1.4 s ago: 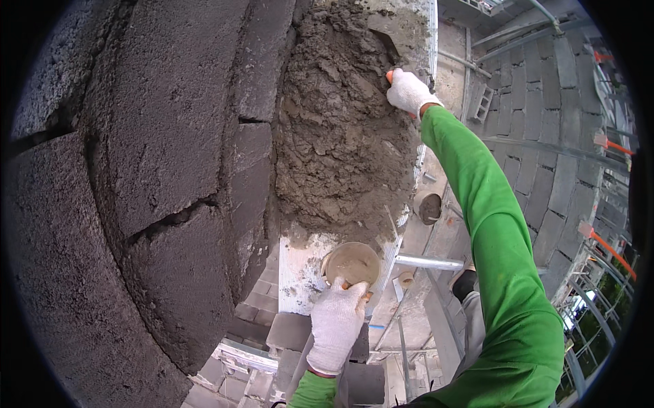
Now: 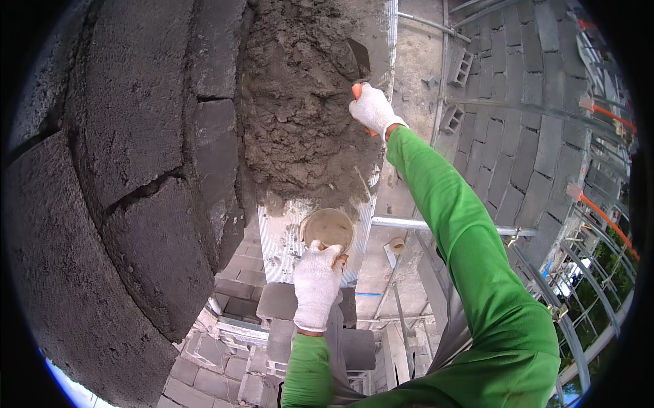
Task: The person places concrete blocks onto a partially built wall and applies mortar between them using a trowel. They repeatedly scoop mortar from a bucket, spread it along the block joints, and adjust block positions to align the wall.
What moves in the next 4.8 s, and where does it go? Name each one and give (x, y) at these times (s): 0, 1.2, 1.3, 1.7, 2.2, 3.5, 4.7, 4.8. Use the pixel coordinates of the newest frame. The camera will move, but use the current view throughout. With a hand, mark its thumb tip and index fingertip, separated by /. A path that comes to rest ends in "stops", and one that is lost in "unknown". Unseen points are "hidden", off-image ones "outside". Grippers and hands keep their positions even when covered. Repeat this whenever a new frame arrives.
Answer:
trowel with orange handle: (359, 69) (379, 150) (389, 182) (328, 165) (367, 158) (311, 214) (283, 170) (287, 170)
translucent plastic cup: (328, 233) (305, 244) (302, 246) (289, 253) (287, 258) (289, 257) (266, 256) (264, 258)
left hand: (343, 261)/(338, 252) (321, 271)/(315, 260) (320, 271)/(314, 261) (309, 277)/(302, 268) (307, 279)/(299, 270) (311, 279)/(304, 271) (289, 279)/(280, 270) (287, 279)/(279, 270)
right hand: (355, 103)/(361, 100) (373, 196)/(378, 194) (374, 213)/(379, 213) (322, 170)/(324, 173) (386, 198)/(390, 189) (328, 220)/(340, 220) (275, 173)/(282, 177) (275, 176)/(282, 179)

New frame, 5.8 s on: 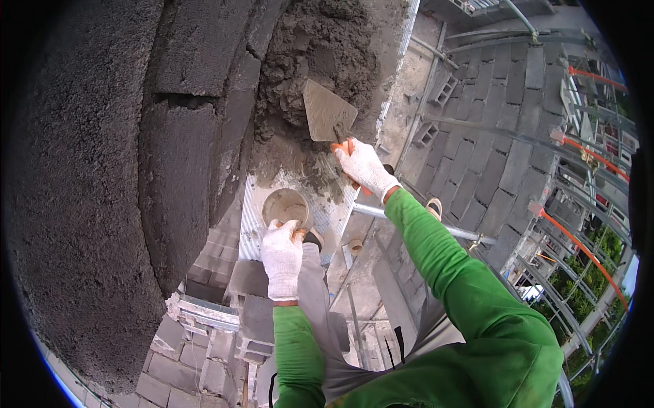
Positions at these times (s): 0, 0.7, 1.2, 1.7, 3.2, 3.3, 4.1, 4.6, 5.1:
trowel with orange handle: (332, 120) (335, 102) (395, 102) (362, 78) (380, 126) (355, 149) (326, 173) (354, 164) (329, 141)
translucent plastic cup: (285, 210) (295, 208) (299, 206) (309, 203) (303, 211) (300, 211) (280, 214) (276, 217) (276, 220)
left hand: (302, 234)/(296, 223) (310, 235)/(304, 224) (311, 235)/(307, 223) (321, 235)/(318, 222) (314, 242)/(312, 229) (311, 240)/(309, 228) (297, 239)/(292, 229) (293, 238)/(286, 228) (296, 244)/(288, 236)
right hand: (339, 151)/(347, 157) (329, 116)/(337, 112) (383, 139)/(386, 142) (350, 76)/(357, 83) (363, 155)/(369, 153) (340, 169)/(347, 166) (325, 176)/(326, 181) (372, 202)/(373, 200) (353, 136)/(360, 134)

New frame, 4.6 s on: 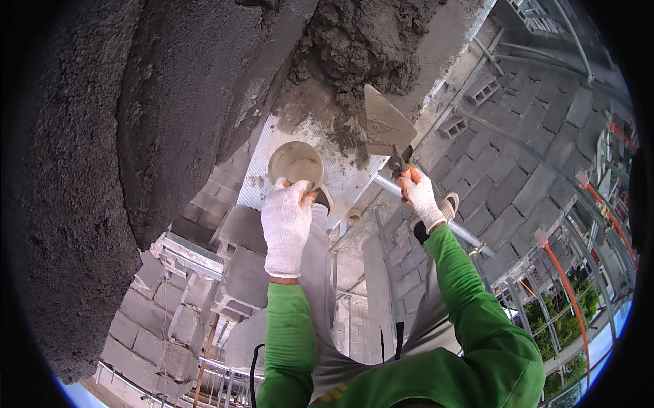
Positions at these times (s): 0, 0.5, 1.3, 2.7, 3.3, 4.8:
trowel with orange handle: (389, 133) (369, 101) (411, 156) (409, 58) (454, 23) outside
translucent plastic cup: (295, 167) (294, 171) (288, 160) (274, 181) stops
left hand: (309, 197)/(304, 184) (311, 203)/(304, 193) (306, 185)/(299, 177) (307, 225)/(288, 205) (413, 255)/(411, 234) unknown
right hand: (398, 178)/(399, 176) (397, 103)/(404, 103) (435, 173)/(442, 163) (390, 80)/(397, 80) (442, 38)/(448, 45) (440, 3)/(438, 6)

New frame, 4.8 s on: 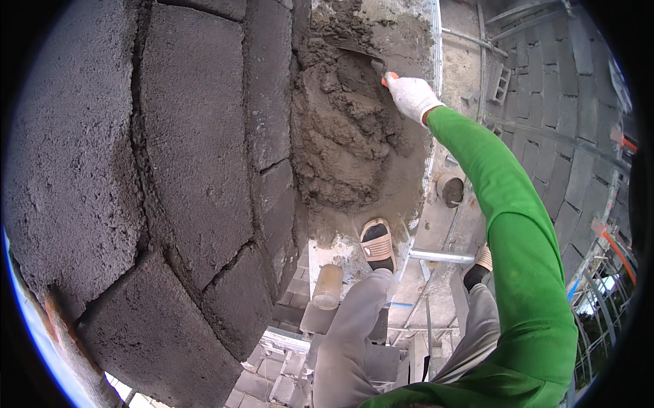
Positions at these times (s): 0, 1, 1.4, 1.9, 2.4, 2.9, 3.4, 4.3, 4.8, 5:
trowel with orange handle: (368, 61) (420, 69) (367, 82) (365, 115) (441, 136) (363, 116) (342, 167) (337, 204) stops
left hand: (68, 284)/(38, 258) (73, 288)/(43, 265) (65, 290)/(36, 265) (62, 274)/(26, 244) (63, 272)/(31, 250) (63, 262)/(29, 240) (81, 251)/(27, 230) (93, 233)/(41, 200) outside/(312, 396) (334, 391)/(320, 371)
right hand: (390, 80)/(392, 80) (429, 100)/(431, 97) (386, 110)/(387, 99) (365, 162)/(369, 148) (439, 179)/(442, 176) (360, 171)/(370, 153) (326, 195)/(332, 199) (535, 329)/(537, 325) (486, 374)/(490, 370) (533, 386)/(533, 380)

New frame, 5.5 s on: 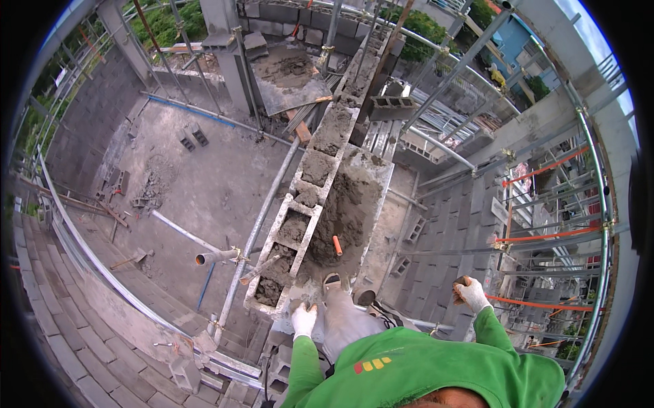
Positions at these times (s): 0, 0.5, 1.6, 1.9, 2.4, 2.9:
left hand: (315, 305)/(308, 306) (308, 318)/(309, 317) (315, 341)/(319, 340) (298, 328)/(300, 328) (299, 344)/(301, 343) (323, 366)/(324, 363)
right hand: (456, 287)/(456, 287) (450, 308)/(450, 306) (427, 260)/(425, 260) (414, 248)/(416, 248) (356, 219)/(354, 214) (340, 243)/(339, 241)

